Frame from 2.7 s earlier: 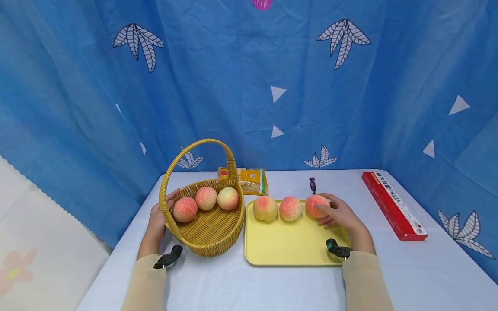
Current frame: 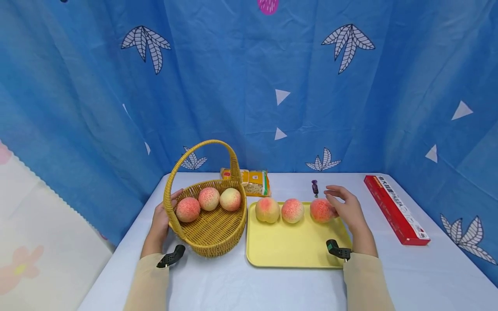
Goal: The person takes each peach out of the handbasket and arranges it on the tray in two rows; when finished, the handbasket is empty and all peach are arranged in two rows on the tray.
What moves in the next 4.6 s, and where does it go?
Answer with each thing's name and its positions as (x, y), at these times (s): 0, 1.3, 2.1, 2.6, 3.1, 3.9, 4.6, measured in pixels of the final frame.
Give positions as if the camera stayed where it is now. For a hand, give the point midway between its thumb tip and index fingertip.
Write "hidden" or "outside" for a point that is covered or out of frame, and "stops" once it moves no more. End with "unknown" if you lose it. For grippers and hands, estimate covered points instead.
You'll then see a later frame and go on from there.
right hand: (327, 191) (293, 194) (271, 198) (253, 193) (231, 197) (225, 199) (224, 206)

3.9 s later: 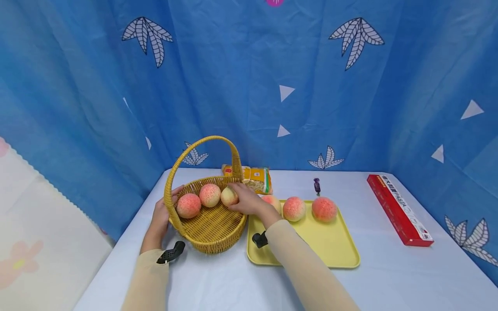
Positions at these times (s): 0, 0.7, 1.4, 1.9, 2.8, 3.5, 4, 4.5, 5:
pale yellow and pink peach: (230, 196) (230, 204) (229, 199) (229, 194) (238, 201) (251, 219) (262, 229) (265, 233) (266, 236)
right hand: (226, 197) (225, 203) (224, 199) (223, 195) (235, 200) (246, 218) (254, 227) (257, 232) (259, 234)

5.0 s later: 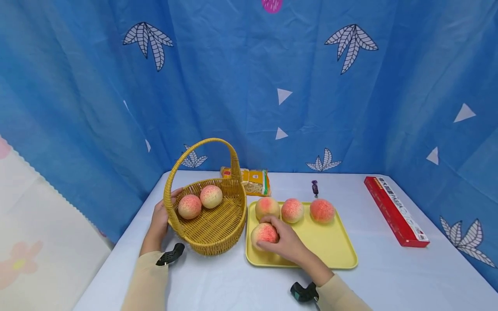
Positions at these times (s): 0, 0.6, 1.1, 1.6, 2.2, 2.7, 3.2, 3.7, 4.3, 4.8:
right hand: (257, 235) (258, 233) (257, 233) (257, 237) (257, 235) (257, 223) (237, 208) (220, 194) (214, 194) (210, 195)

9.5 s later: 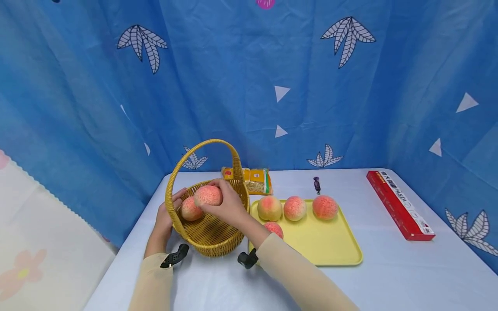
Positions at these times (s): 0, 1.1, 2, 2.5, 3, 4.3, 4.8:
speckled pink peach: (209, 197) (238, 206) (265, 210) (283, 213) (296, 218) (300, 235) (301, 236)
right hand: (202, 195) (233, 203) (262, 207) (280, 210) (294, 215) (297, 232) (296, 232)

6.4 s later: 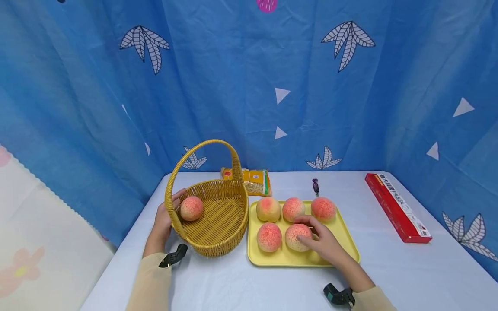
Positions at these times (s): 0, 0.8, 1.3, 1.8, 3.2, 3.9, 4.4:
right hand: (296, 229) (288, 214) (263, 210) (241, 210) (200, 206) (197, 201) (190, 204)

